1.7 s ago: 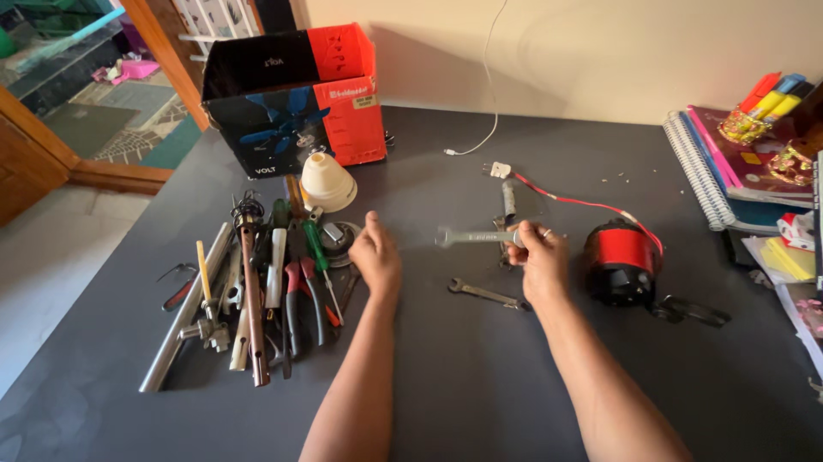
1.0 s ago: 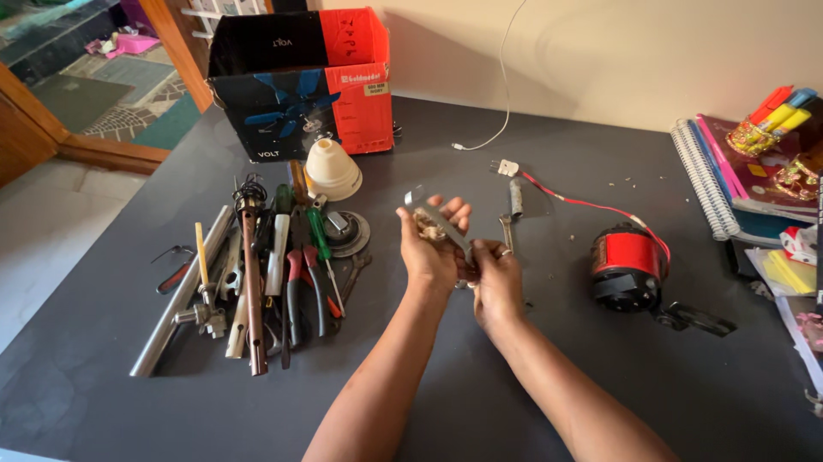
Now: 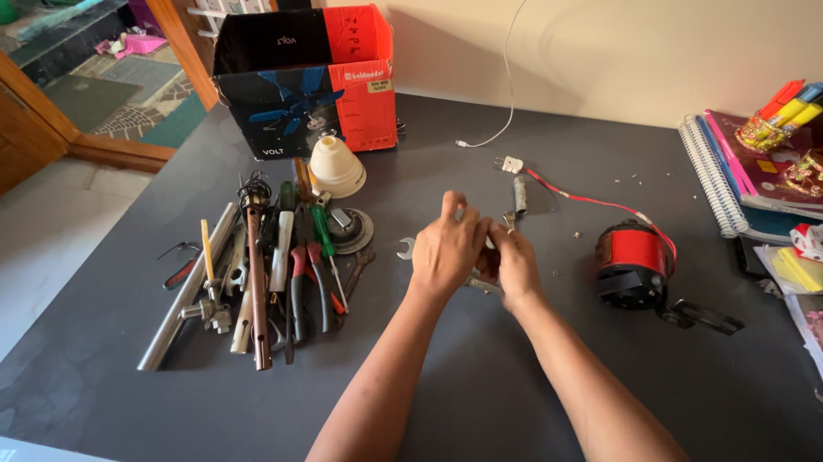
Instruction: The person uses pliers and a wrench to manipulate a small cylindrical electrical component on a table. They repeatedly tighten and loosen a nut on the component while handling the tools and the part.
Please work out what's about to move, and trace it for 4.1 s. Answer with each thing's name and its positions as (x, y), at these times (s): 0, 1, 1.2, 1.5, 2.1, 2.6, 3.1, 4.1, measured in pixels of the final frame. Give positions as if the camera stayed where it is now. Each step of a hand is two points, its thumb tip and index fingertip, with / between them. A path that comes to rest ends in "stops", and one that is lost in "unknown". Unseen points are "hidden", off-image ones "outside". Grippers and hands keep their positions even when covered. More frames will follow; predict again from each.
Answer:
large silver open-end wrench: (409, 248) (417, 243) (440, 234) (403, 241) (441, 240) (476, 219) (384, 274) hidden
left hand: (487, 219)/(474, 218) (336, 198)/(363, 211) (349, 186)/(375, 202) (480, 210)/(466, 223) (368, 194)/(395, 220) (435, 194)/(436, 201) (388, 210)/(371, 214) (266, 232)/(261, 220)
right hand: (496, 223)/(484, 241) (453, 250)/(457, 260) (473, 232)/(474, 244) (478, 224)/(478, 245) (478, 231)/(475, 242) (518, 214)/(510, 224) (493, 221)/(485, 231) (480, 282)/(482, 266)

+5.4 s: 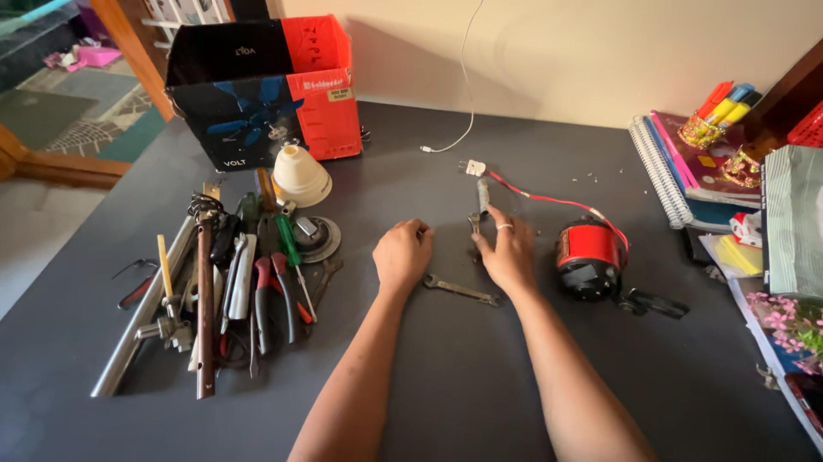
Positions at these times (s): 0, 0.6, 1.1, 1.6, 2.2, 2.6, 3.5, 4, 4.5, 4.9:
gray tubular socket spanner: (484, 195) (492, 218) (456, 249) (475, 240) (472, 247) (474, 253) (476, 247) (474, 250) (470, 248) (465, 248)
small dirty beige rag: hidden hidden hidden (465, 228) (451, 244) (452, 246) (457, 245) (459, 245) (459, 247) (453, 244)
left hand: (429, 234)/(425, 234) (424, 228)/(407, 208) (435, 234)/(438, 219) (458, 226)/(460, 214) (447, 236)/(449, 230) (453, 242)/(456, 234) (459, 242)/(462, 236) (451, 242)/(455, 233) (453, 249)/(460, 233) (454, 250)/(462, 238)
right hand: (477, 238)/(491, 209) (499, 227)/(502, 221) (466, 253)/(467, 243) (477, 238)/(478, 237) (469, 254)/(478, 241) (473, 261)/(479, 250) (475, 253)/(478, 239) (471, 255)/(473, 241) (475, 243)/(476, 240) (473, 239)/(473, 246)

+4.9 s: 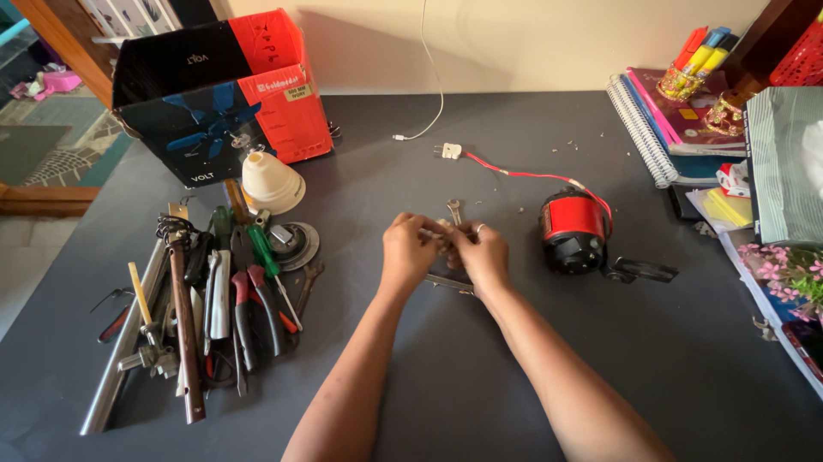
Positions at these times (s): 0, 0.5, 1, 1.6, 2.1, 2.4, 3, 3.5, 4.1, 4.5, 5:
gray tubular socket spanner: (440, 237) (434, 235) (438, 233) (446, 228) (433, 228) (438, 230) (442, 233) (441, 233) (436, 234) (435, 231) (469, 212)
small dirty beige rag: (428, 235) (416, 217) (419, 210) (435, 219) (419, 222) (418, 228) (414, 225) (416, 225) (411, 222) (410, 218) (429, 216)
left hand: (430, 240)/(436, 228) (413, 222)/(410, 216) (417, 217)/(419, 217) (434, 229)/(429, 218) (422, 221)/(421, 212) (417, 226)/(423, 218) (412, 227)/(409, 210) (421, 228)/(418, 217) (417, 226)/(417, 214) (406, 221)/(404, 209) (420, 217)/(425, 211)
right hand: (448, 227)/(449, 234) (447, 234)/(446, 234) (438, 235)/(436, 224) (449, 232)/(447, 221) (441, 235)/(440, 223) (441, 236)/(441, 223) (445, 241)/(438, 224) (452, 222)/(451, 227) (443, 228)/(443, 235) (437, 237)/(446, 236) (480, 210)/(474, 206)

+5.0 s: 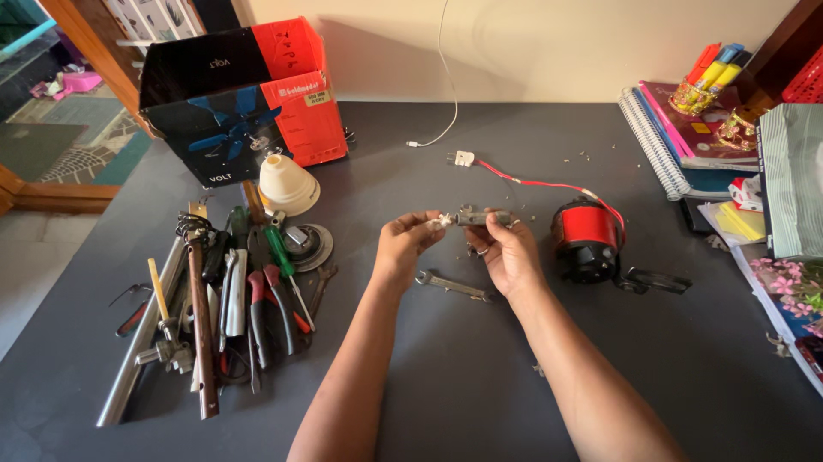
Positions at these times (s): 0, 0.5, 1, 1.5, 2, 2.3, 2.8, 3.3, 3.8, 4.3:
left hand: (432, 222)/(437, 216) (446, 221)/(442, 220) (448, 227)/(444, 221) (445, 224)/(437, 212) (439, 223)/(432, 207) (435, 228)/(428, 211) (442, 226)/(443, 210) (446, 227)/(454, 207) (450, 232)/(460, 212) (431, 207)/(430, 209)
right hand: (492, 216)/(486, 212) (484, 218)/(481, 216) (480, 219)/(483, 214) (485, 218)/(482, 214) (480, 220)/(481, 214) (472, 228)/(476, 219) (482, 222)/(481, 219) (490, 222)/(483, 223) (491, 221)/(481, 225) (483, 218)/(481, 214)

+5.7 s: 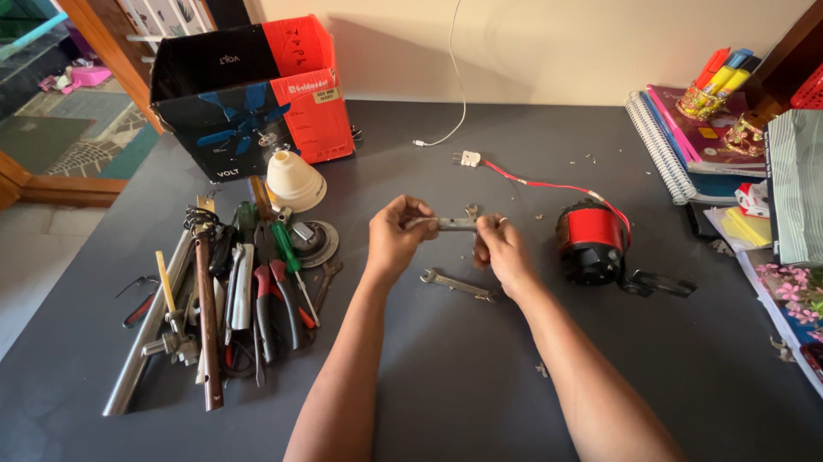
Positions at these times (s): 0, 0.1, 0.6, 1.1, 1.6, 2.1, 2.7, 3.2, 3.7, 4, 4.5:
gray tubular socket spanner: (458, 225) (460, 223) (511, 211) (457, 231) hidden hidden (222, 282) stops
tarnished medium open-end wrench: (458, 285) (458, 285) (458, 285) (458, 285) (458, 285) (439, 283) (460, 248) (464, 261) (441, 253) (429, 255) (433, 247)
small dirty beige rag: (424, 223) (423, 222) (397, 210) hidden hidden hidden (373, 216) (427, 232) (402, 226) (388, 227) (374, 211)
left hand: (432, 223)/(428, 214) (432, 222)/(429, 213) (398, 211)/(394, 201) (450, 234)/(451, 227) (308, 233)/(289, 234) (230, 269)/(208, 255) (389, 218)/(382, 210) (416, 221)/(432, 218) (411, 221)/(413, 221) (390, 216)/(400, 221) (382, 211)/(371, 209)
right hand: (481, 216)/(481, 231) (485, 215)/(482, 238) (534, 201)/(528, 234) (468, 224)/(466, 233) (434, 275)/(438, 265) (439, 292)/(435, 275) (462, 248)/(452, 235) (458, 246)/(451, 231) (443, 264)/(447, 257) (445, 262)/(445, 250) (456, 251)/(453, 254)

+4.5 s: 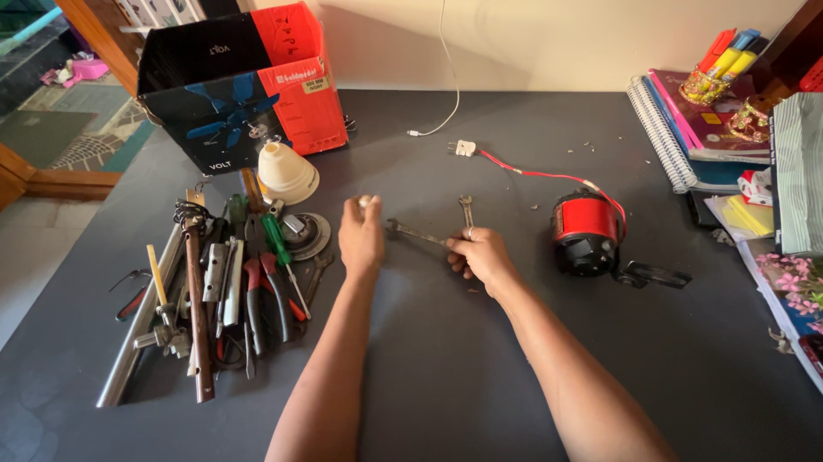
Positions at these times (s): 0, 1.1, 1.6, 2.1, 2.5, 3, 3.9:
left hand: (374, 201)/(364, 200) (419, 221)/(417, 220) (439, 242)/(441, 236) (438, 244)/(439, 238) (432, 244)/(433, 237) (425, 240)/(432, 234) (395, 227)/(397, 213)

